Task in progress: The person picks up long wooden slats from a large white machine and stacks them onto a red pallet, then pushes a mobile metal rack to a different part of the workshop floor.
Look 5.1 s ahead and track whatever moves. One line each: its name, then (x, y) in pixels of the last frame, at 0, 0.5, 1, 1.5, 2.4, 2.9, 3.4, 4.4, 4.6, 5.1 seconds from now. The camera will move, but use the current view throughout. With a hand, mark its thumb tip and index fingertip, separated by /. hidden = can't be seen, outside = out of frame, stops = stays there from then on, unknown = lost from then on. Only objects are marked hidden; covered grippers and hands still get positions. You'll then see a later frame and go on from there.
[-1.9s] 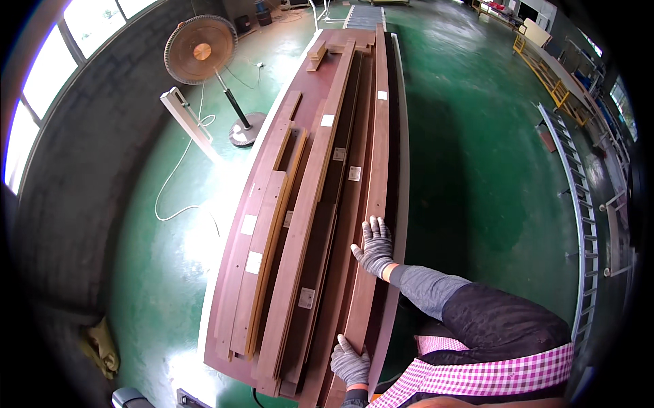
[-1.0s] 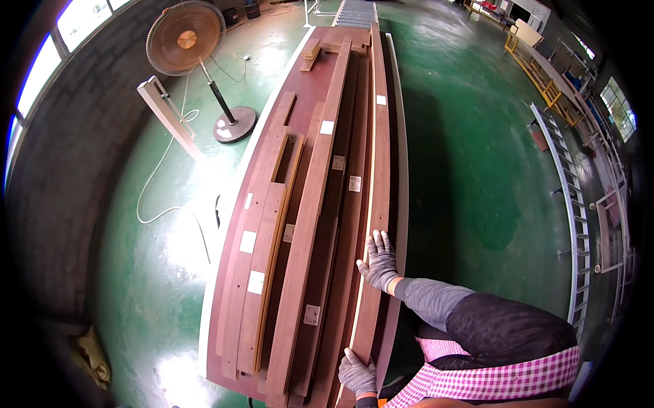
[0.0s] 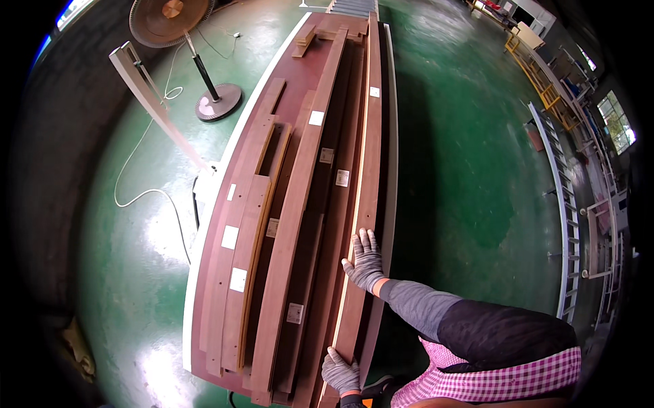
red pallet stacked with wooden slats: (298, 192) (299, 191) (300, 192) (301, 192) (299, 185) (299, 183) (299, 182) (304, 174) (305, 171) (297, 160)
left hand: (352, 358)/(328, 347) (350, 359)/(326, 347) (347, 359)/(324, 347) (346, 359)/(325, 347) (356, 356)/(332, 345) (367, 359)/(343, 347) (369, 362)/(346, 350) (378, 365)/(354, 355) (378, 364)/(352, 354) (367, 278)/(343, 289)

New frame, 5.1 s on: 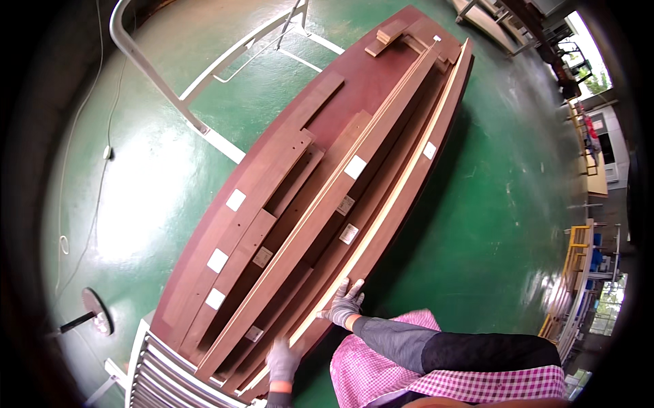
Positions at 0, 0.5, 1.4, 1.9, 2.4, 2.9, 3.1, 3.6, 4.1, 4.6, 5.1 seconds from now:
red pallet stacked with wooden slats: (317, 209) (334, 158) (321, 182) (378, 115) (419, 77) stops
wheeled metal roller rack with handle: (301, 168) (301, 168) (301, 168) (301, 168) (301, 168) (301, 168) (301, 168) (301, 168) (301, 168) (301, 168) outside
left hand: (305, 345)/(285, 334) (327, 232)/(312, 210) (327, 233)/(320, 216) (342, 210)/(311, 192) (454, 194)/(438, 197) (520, 173)/(514, 178) (507, 100)/(503, 104) (495, 15)/(489, 18) (481, 28)/(478, 30) outside outside
right hand: (316, 313)/(348, 278) (376, 202)/(370, 219) (173, 88)/(157, 77) (530, 160)/(529, 161) (529, 197)/(525, 197) (527, 52)/(525, 53) (511, 42)/(511, 43) outside outside outside (99, 11)/(97, 42)

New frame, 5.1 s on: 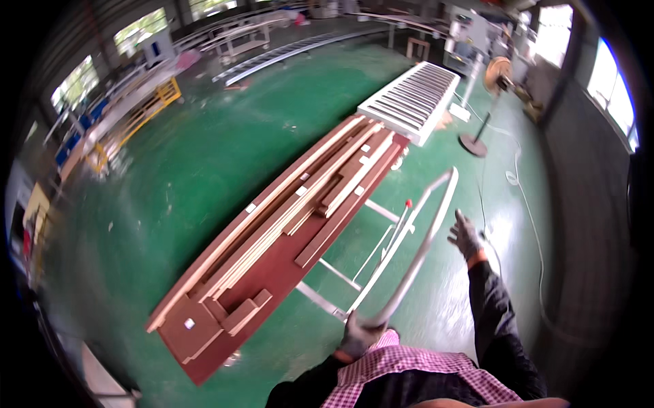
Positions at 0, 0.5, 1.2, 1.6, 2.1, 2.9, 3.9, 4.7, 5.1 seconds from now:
red pallet stacked with wooden slats: (281, 226) (286, 230) (293, 212) (294, 214) (300, 211) (296, 225) (297, 223) (309, 206) (311, 224)
wheeled metal roller rack with handle: (296, 240) (302, 240) (310, 221) (311, 223) (319, 218) (316, 231) (322, 233) (320, 223) (334, 242)
left hand: (354, 310)/(376, 318) (357, 349)/(356, 352) (341, 360)/(345, 360) (348, 362)/(350, 359) (375, 324)/(370, 325) (369, 347)/(371, 350) (365, 318)/(357, 331) (373, 328)/(362, 348) (406, 259)/(391, 278)
right hand: (457, 213)/(458, 217) (450, 189)/(448, 193) (442, 196)/(444, 197) (439, 201)/(442, 202) (436, 183)/(436, 188) (425, 192)/(427, 193) (427, 213)/(425, 217) (449, 228)/(452, 232) (394, 173)/(379, 159)

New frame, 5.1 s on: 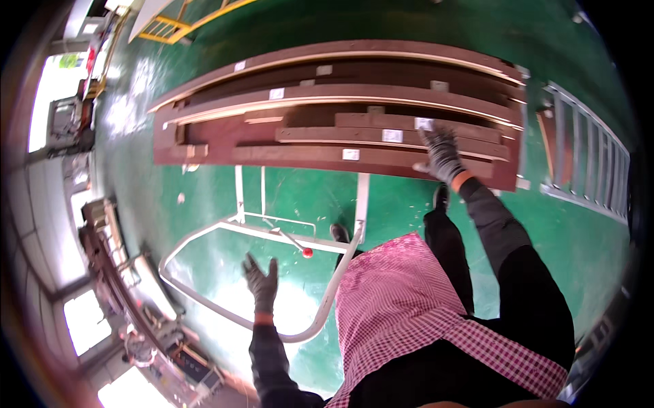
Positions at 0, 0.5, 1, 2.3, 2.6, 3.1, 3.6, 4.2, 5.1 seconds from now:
red pallet stacked with wooden slats: (327, 112) (328, 112) (392, 80) (296, 103) (290, 97) (338, 106) (354, 112) (421, 84) (554, 187)
wheeled metal roller rack with handle: (317, 153) (326, 175) stops
left hand: (274, 263)/(247, 257) (309, 236)/(304, 240) (330, 181)/(328, 141) (325, 161)/(330, 136) (244, 175)/(231, 158) (260, 173)/(255, 138) (264, 178)/(262, 144) (390, 133)/(388, 112) (218, 179)/(220, 176)
right hand: (418, 170)/(421, 131) (436, 152)/(428, 121) (422, 156)/(417, 125) (396, 146)/(393, 119) (298, 177)/(304, 156) (283, 148)/(316, 149) (291, 152)/(323, 150) (323, 168)/(346, 166) (324, 256)/(325, 261)

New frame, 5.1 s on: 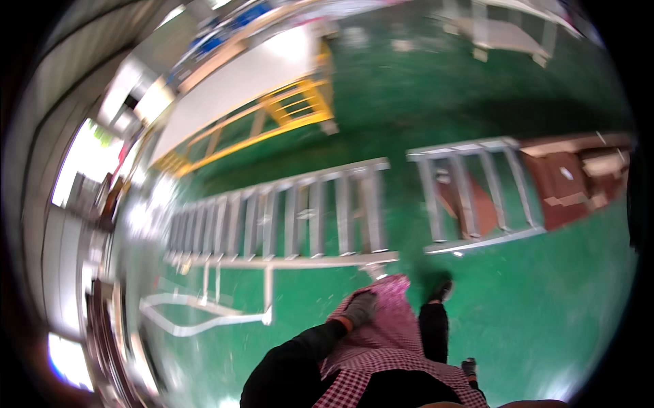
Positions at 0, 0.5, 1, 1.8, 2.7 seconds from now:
wheeled metal roller rack with handle: (276, 219) (229, 257) (211, 253) (210, 287) (231, 402)
left hand: (378, 308)/(377, 304) (216, 353)/(209, 348) (172, 317)/(161, 301) (178, 319)/(174, 313) (207, 407)/(202, 403)
right hand: (464, 358)/(465, 362) (278, 302)/(277, 292) (202, 315)/(202, 312) (208, 341)/(210, 337) outside

